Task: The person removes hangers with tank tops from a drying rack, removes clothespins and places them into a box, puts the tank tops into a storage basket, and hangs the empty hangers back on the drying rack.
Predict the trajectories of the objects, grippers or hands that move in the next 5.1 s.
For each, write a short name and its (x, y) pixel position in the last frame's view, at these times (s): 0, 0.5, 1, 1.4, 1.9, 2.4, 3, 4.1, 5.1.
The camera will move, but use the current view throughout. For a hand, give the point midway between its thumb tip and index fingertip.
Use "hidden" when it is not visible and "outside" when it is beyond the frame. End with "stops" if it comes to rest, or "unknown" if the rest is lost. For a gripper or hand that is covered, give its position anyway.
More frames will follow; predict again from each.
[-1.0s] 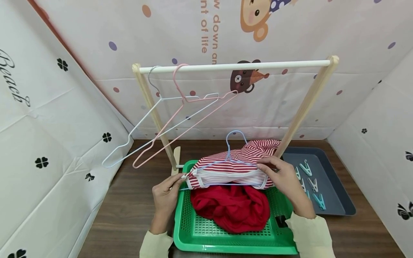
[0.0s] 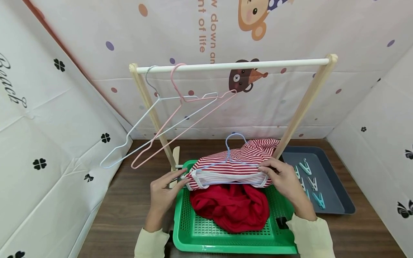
blue wire hanger: (228, 161) (229, 161) (234, 159) (235, 159) (240, 158) (241, 157) (245, 154) (255, 143) (239, 154)
left hand: (187, 177) (189, 178) (185, 176) (182, 177) (179, 176) (176, 175) stops
right hand: (262, 170) (263, 170) (268, 167) (270, 166) (275, 163) (278, 162) (281, 160) (283, 159) (272, 165)

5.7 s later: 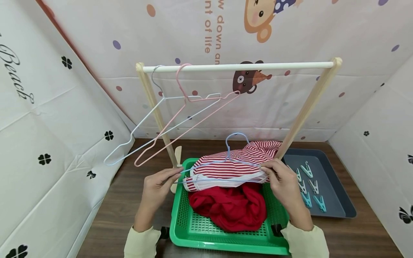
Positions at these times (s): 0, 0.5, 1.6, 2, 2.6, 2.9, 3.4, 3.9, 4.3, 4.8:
blue wire hanger: (228, 160) (223, 163) (220, 164) (214, 161) (201, 151) (200, 146) (196, 142) stops
left hand: (181, 175) (186, 176) (184, 178) (179, 177) (170, 175) stops
right hand: (263, 169) (259, 170) (274, 176) (284, 169) (283, 170) (279, 172) (279, 164) (262, 155) (253, 157) (251, 162)

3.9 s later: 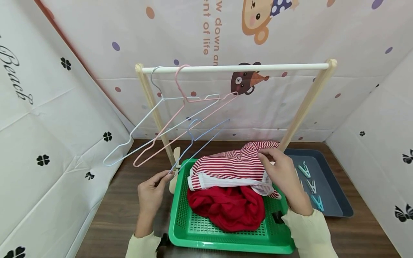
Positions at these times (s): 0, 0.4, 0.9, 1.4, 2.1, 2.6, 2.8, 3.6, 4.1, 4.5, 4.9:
red and white striped tank top: (235, 168) (234, 167) (235, 167) (233, 165) (225, 171) (224, 173) (224, 173) (225, 171) (225, 184) (224, 187) (225, 188)
right hand: (260, 154) (251, 157) (249, 162) (255, 149) (241, 170) (232, 181) (235, 162) (245, 150) (237, 180) (232, 174) (234, 161)

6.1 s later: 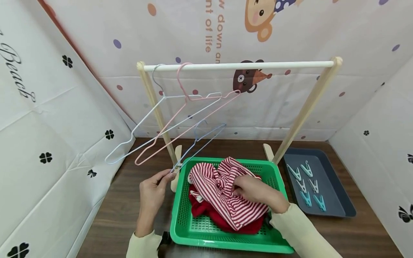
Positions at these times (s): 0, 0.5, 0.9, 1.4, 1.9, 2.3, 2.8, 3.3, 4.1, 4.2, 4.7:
blue wire hanger: (197, 140) (197, 141) (198, 142) (199, 142) (198, 142) (195, 138) (198, 130) (196, 124) (193, 120) (194, 118) (197, 115)
left hand: (171, 174) (171, 174) (171, 174) (173, 174) (171, 173) (167, 171) (168, 165) (166, 160) (164, 157) (164, 157) (167, 153)
right hand: (234, 194) (234, 178) (226, 171) (225, 182) (225, 181) (228, 180) (238, 176) (261, 169) (281, 180) (281, 181) (281, 189)

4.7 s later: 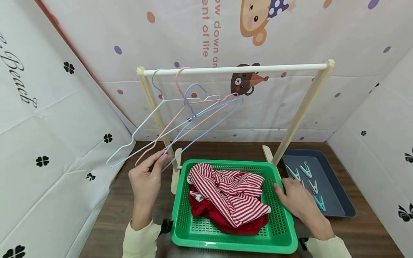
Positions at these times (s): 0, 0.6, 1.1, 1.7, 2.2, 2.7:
blue wire hanger: (195, 117) (195, 109) (194, 101) (193, 99) (196, 104) (195, 104)
left hand: (166, 154) (165, 146) (164, 139) (164, 134) (165, 138) (163, 139)

